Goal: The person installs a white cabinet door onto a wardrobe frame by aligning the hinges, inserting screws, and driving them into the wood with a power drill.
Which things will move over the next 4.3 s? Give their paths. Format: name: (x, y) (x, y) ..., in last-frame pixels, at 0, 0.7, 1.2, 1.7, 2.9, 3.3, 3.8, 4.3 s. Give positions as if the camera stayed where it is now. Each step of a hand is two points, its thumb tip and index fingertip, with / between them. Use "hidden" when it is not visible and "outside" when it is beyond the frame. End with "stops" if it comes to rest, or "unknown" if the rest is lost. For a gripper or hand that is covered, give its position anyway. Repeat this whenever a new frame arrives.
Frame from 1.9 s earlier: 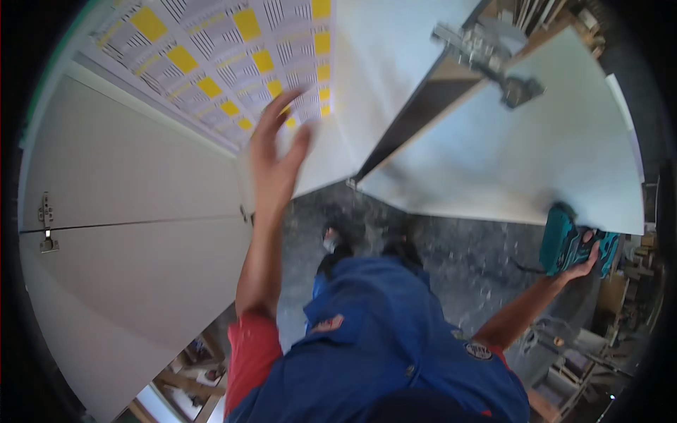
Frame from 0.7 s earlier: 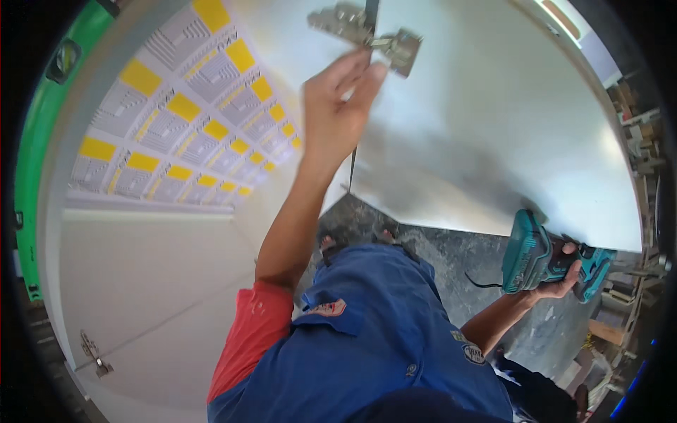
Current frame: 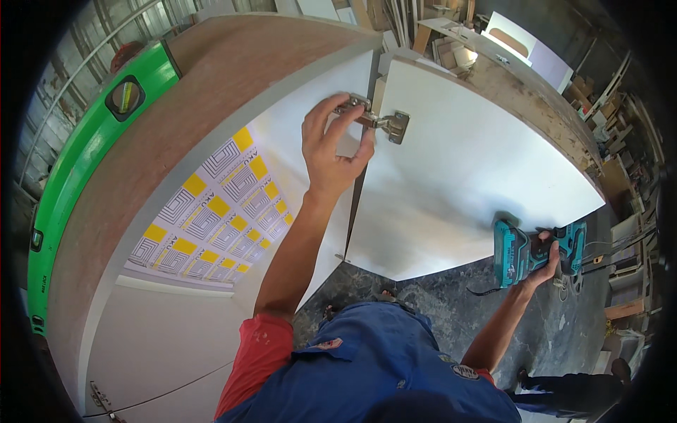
teal cordless drill: (542, 250) (573, 261) outside (127, 48) (484, 77) (556, 164) (528, 153) (535, 162)
white cabinet door: (460, 174) (447, 176) (443, 190) (433, 195) (438, 213) (443, 203) (454, 175) (454, 175)
left hand: (361, 126)/(360, 106) (362, 123)/(363, 105) (372, 118)/(368, 100) (373, 118)/(370, 102) (362, 121)/(360, 99) (348, 131)/(352, 111) (254, 23)/outside (224, 40)/(231, 27)
right hand: (556, 241)/(543, 233) (606, 253)/(594, 225) unknown

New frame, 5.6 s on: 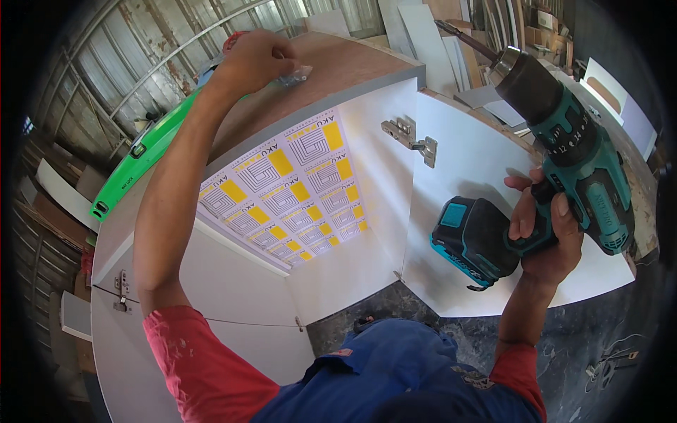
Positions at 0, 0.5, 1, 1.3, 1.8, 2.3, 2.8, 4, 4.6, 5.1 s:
teal cordless drill: (550, 206) (551, 208) (548, 208) (547, 209) (548, 213) (551, 216) (542, 209) (490, 227) (479, 234) (439, 254)
clear plastic bag of screws: (293, 74) (306, 75) (291, 84) (305, 81) (297, 76) stops
small silver screw: hidden hidden hidden hidden (320, 73) (327, 70) hidden (383, 127) (374, 127) (356, 127)
left hand: (294, 67)/(288, 63) (313, 51)/(309, 45) (316, 70)/(318, 67) (321, 65)/(323, 62) (315, 68)/(323, 64) (320, 69)/(328, 65) (349, 39)/(352, 35) (376, 111)/(395, 121) (434, 250)/(395, 177) (441, 300)/(434, 243)
right hand: (563, 197)/(534, 161) (564, 201)/(533, 165) (562, 206)/(532, 168) (558, 210)/(529, 171) (558, 216)/(528, 176) (562, 217)/(530, 178) (544, 217)/(520, 184) (470, 242)/(472, 227) (460, 250)/(454, 243) (430, 266)/(415, 248)

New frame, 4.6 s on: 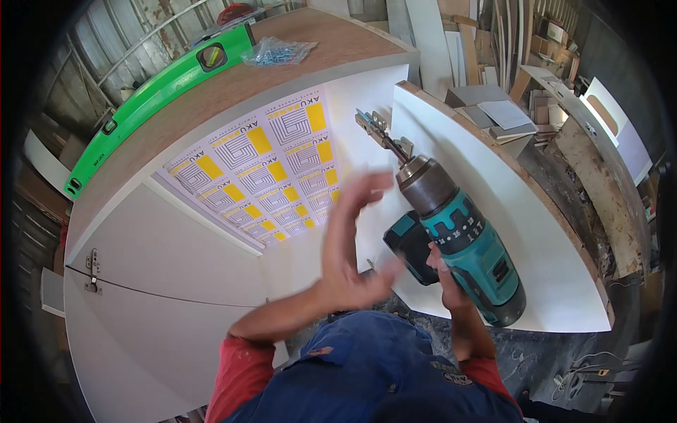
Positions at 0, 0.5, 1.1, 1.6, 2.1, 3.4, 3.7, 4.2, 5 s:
teal cordless drill: (460, 241) (414, 258) (326, 282) (291, 253) (269, 247) (268, 252) (268, 249) (278, 240) (281, 258)
white cabinet door: (492, 211) (492, 211) (492, 211) (492, 211) hidden (476, 281) (479, 290) (468, 279) (452, 272)
small silver screw: (362, 114) (340, 112) (332, 138) (356, 169) (329, 190) hidden hidden hidden hidden
left hand: (408, 255)/(374, 171) (409, 309)/(410, 246) (343, 290)/(317, 253) (297, 265)/(285, 232) (271, 256)/(274, 238) (279, 255)/(276, 241) (280, 253)/(276, 236) (283, 248)/(282, 228) (284, 246)/(284, 222)
right hand: (437, 255)/(433, 247) (403, 269)/(389, 247) (490, 265)/(502, 239) (545, 174)/(560, 141) unknown

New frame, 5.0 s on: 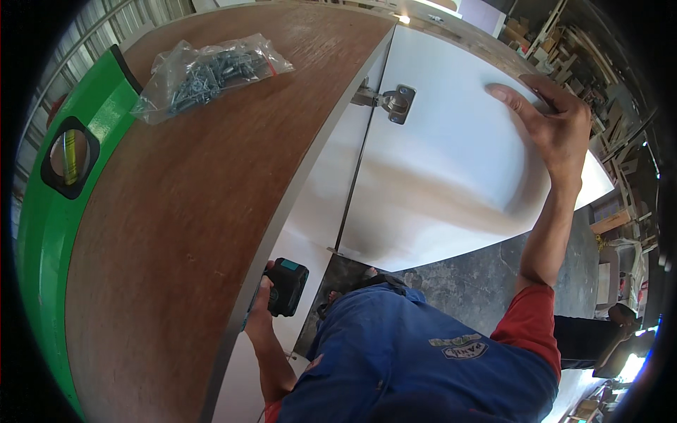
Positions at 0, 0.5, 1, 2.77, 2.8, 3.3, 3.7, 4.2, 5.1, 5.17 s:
teal cordless drill: (272, 288) (268, 284) (272, 280) (289, 275) (289, 275) (292, 273) (293, 273) (276, 274) stops
white cabinet door: (444, 153) (440, 160) (429, 169) (415, 202) (414, 203) (415, 202) (416, 202) (416, 199) stops
left hand: (265, 275)/(245, 254) (265, 270)/(245, 251) (268, 265)/(247, 243) (270, 253)/(260, 239) (265, 252)/(256, 239) (273, 247)/(265, 238) (277, 248)/(269, 236) (244, 256)/(273, 243) (266, 253)/(245, 236) (267, 251)/(248, 236)
right hand: (496, 92)/(522, 77) (491, 95)/(514, 79) (479, 104)/(506, 86) (473, 132)/(509, 115) (473, 132)/(510, 115) unknown

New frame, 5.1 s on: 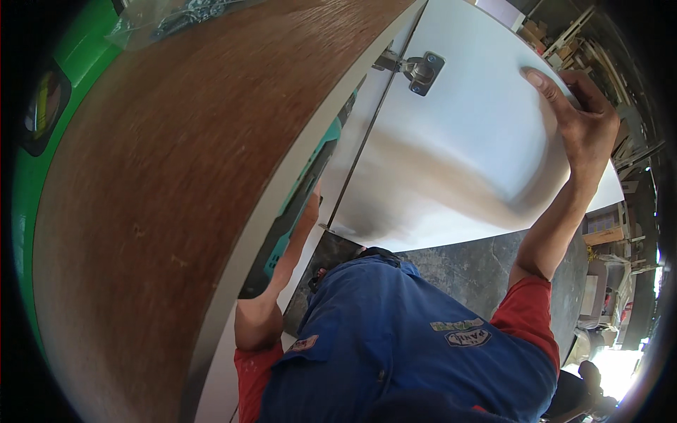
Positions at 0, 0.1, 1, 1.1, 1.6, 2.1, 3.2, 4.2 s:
teal cordless drill: (296, 201) (298, 199) (294, 189) (292, 189) (295, 187) (295, 189) (298, 188) (296, 177)
left hand: (291, 175)/(270, 141) (293, 172)/(273, 141) (310, 170)/(306, 151) (309, 169)/(304, 149) (307, 168)/(296, 138) (312, 187)/(314, 145) (314, 182)/(297, 136) (305, 169)/(288, 133)

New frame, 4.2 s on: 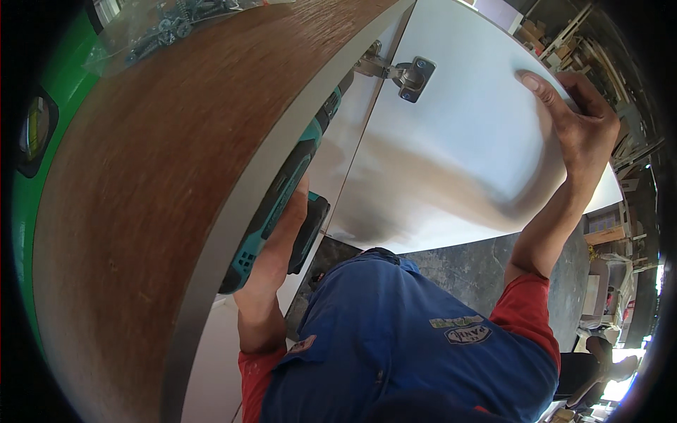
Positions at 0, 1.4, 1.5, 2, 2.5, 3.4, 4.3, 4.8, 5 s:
teal cordless drill: (284, 192) (281, 193) (278, 193) (283, 182) (285, 176) (302, 190) (273, 201) (299, 199) (302, 200)
white cabinet door: (455, 142) (455, 139) (455, 139) (471, 142) (467, 141) hidden (465, 197) (464, 187) (463, 182)
left hand: (292, 185)/(276, 148) (289, 169)/(281, 149) (294, 169)/(290, 156) (308, 172)/(303, 156) (303, 166)/(300, 152) (305, 137)/(300, 105) (267, 139)/(263, 104) (300, 146)/(277, 101) (301, 153)/(282, 111)

